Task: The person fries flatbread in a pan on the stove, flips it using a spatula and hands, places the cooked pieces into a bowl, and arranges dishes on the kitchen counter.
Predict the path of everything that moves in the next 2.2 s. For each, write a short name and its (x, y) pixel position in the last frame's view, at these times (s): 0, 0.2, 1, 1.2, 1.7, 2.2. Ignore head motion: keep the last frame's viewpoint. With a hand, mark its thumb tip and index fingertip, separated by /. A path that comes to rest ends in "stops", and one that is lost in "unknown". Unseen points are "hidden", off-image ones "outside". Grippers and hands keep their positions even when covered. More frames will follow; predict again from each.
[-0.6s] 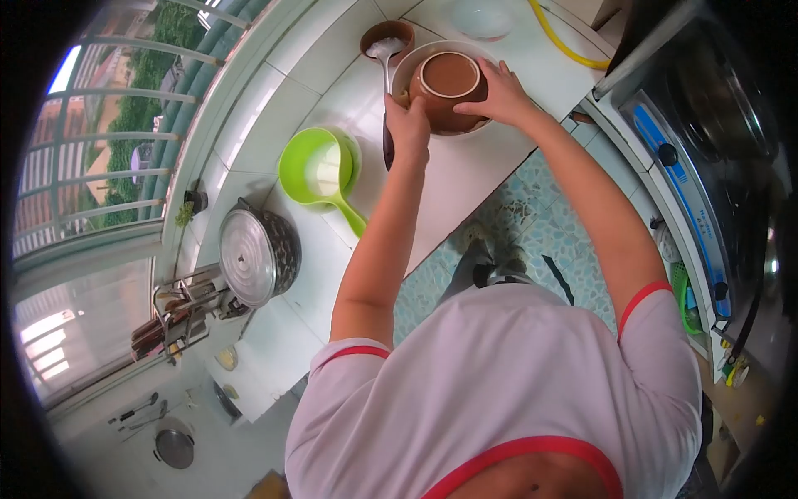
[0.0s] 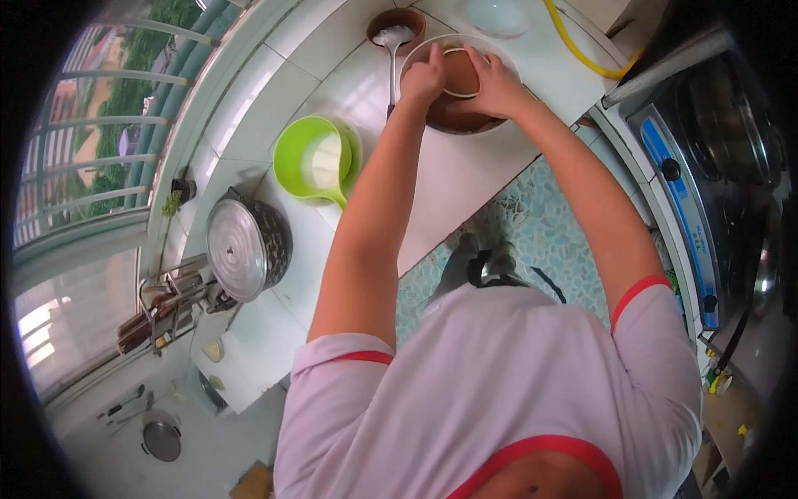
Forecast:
left hand: (433, 45)/(424, 69) (426, 50)/(418, 54) (328, 407)/(322, 388) (337, 445)/(333, 421) outside/(324, 494) outside/(331, 488)
right hand: (455, 104)/(469, 44) (463, 99)/(480, 43) (504, 277)/(501, 247) (485, 296)/(479, 266) (381, 402)/(370, 383) (318, 422)/(307, 408)

